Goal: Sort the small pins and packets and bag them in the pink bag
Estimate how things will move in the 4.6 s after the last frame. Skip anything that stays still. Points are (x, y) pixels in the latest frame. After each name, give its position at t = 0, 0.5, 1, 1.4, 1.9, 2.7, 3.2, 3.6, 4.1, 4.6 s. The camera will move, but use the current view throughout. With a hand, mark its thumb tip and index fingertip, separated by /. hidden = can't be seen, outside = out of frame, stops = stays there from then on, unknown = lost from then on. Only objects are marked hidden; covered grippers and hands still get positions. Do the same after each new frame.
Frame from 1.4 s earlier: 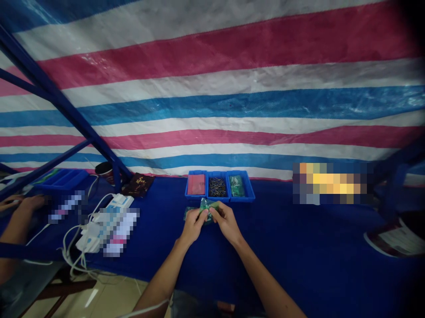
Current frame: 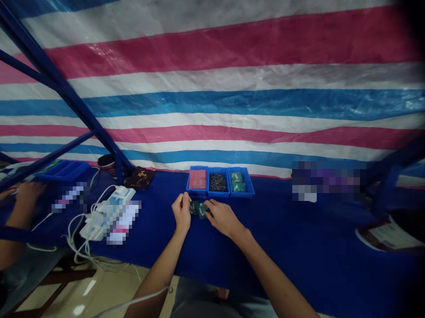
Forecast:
small green packet: (202, 209) (209, 209) (213, 207) (210, 206) (209, 202) (209, 202) (208, 201) (208, 202) (207, 204) (221, 189)
left hand: (187, 194)/(190, 203) (199, 196)/(199, 207) (208, 204)/(203, 214) (208, 205)/(207, 214) (205, 202)/(204, 213) (207, 203)/(205, 214) (206, 202)/(204, 215) (206, 203)/(205, 210) stops
right hand: (208, 210)/(206, 205) (207, 215)/(213, 212) (207, 212)/(211, 212) (211, 203)/(216, 212) (210, 204)/(213, 216) (211, 203)/(212, 211) (209, 205)/(210, 216) (208, 207)/(211, 216) (210, 205)/(215, 217) (232, 186)/(230, 191)

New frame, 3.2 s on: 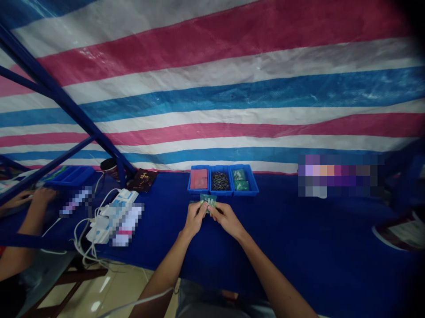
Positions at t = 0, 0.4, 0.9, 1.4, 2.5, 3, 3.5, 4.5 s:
small green packet: (209, 202) (208, 203) (208, 205) (221, 190) hidden hidden hidden hidden
small green packet: hidden hidden hidden hidden (197, 210) (204, 201) (205, 206) (207, 204)
left hand: (206, 203)/(205, 216) (207, 204)/(207, 211) (207, 204)/(208, 211) (207, 203)/(208, 210) (201, 211)/(197, 205) (208, 199)/(205, 204) (202, 199)/(203, 211) (209, 205)/(208, 216)
right hand: (209, 206)/(212, 217) (209, 208)/(212, 217) (211, 206)/(216, 218) (232, 186)/(232, 191) (213, 202)/(221, 211) (210, 197)/(218, 207) (208, 204)/(213, 214) (210, 203)/(213, 216)

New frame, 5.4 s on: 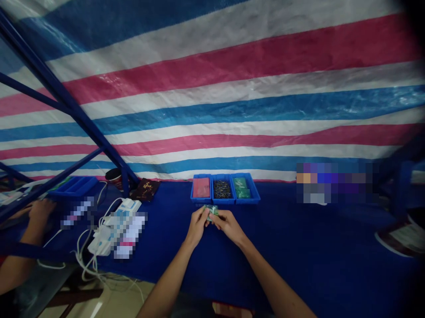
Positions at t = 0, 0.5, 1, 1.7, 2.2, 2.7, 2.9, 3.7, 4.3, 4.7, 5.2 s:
left hand: (208, 208)/(210, 218) (212, 213)/(213, 218) (213, 214)/(213, 217) (215, 216)/(213, 217) (213, 214)/(213, 215) stops
right hand: (211, 214)/(210, 225) (214, 212)/(214, 220) (213, 213)/(215, 218) (216, 217)/(218, 217) (212, 214)/(213, 216) (215, 211)/(220, 216) (214, 211)/(216, 215) (214, 211)/(216, 215) (212, 213)/(218, 217) (214, 211)/(217, 215) (213, 211)/(213, 214)

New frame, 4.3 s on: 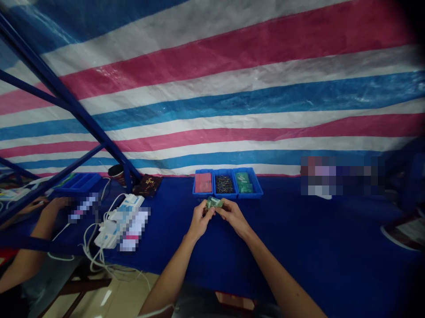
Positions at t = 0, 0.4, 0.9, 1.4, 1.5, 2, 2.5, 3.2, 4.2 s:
small green packet: (214, 203) (215, 202) (215, 203) (215, 204) (215, 204) (215, 207) (214, 207) (215, 207) (237, 192)
left hand: (214, 208)/(213, 210) (215, 207)/(215, 210) (213, 207)/(210, 213) (213, 207)/(212, 211) (213, 206)/(211, 212) (213, 207)/(212, 213) (213, 206)/(211, 209) (213, 206)/(212, 207) (217, 210)/(217, 218)
right hand: (214, 207)/(220, 211) (216, 206)/(219, 209) (215, 206)/(216, 209) (215, 207)/(219, 211) (215, 206)/(218, 212) (215, 205)/(217, 212) (217, 203)/(215, 207) (218, 204)/(218, 207) (240, 189)/(238, 188)

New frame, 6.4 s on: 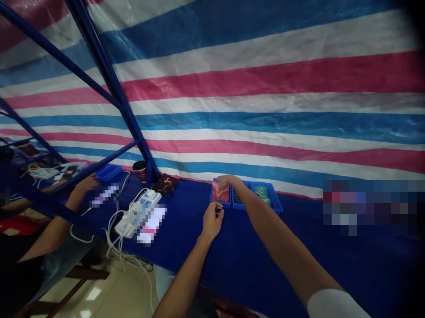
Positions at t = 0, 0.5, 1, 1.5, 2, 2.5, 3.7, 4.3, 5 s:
stack of pink bags: hidden (233, 179) (241, 240) stops
single pink bag: hidden hidden hidden hidden (238, 232) (236, 216) (237, 217) (235, 217) (237, 214)
left hand: (221, 210)/(222, 207) (219, 210)/(222, 208) (225, 211)/(228, 210) (234, 218)/(232, 222) (234, 217)/(233, 218) (231, 215)/(228, 217) (233, 216)/(232, 217) (233, 216)/(235, 219) (231, 215)/(228, 228)

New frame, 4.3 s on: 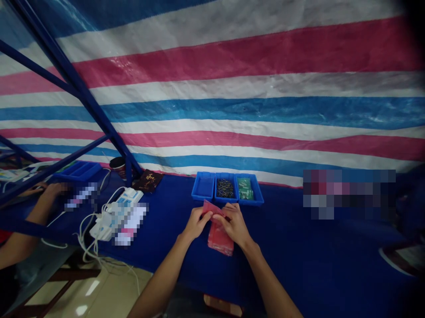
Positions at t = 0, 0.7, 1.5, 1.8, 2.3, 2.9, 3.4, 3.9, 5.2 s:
single pink bag: (215, 213) (217, 209) (216, 212) (214, 208) (215, 208) (215, 206) (214, 206) (215, 202) (212, 207)
left hand: (212, 212)/(216, 214) (211, 211)/(209, 223) (212, 212)/(214, 213) (211, 211)/(214, 210) (212, 213)/(215, 213) (212, 211)/(212, 209) (210, 210)/(209, 212) (211, 211)/(209, 212) (211, 211)/(211, 218)
right hand: (215, 213)/(221, 223) (213, 215)/(213, 216) (217, 212)/(219, 220) (215, 212)/(216, 216) (216, 212)/(216, 214) (217, 212)/(216, 215) (215, 212)/(217, 214) (216, 211)/(216, 221) (218, 211)/(224, 223)

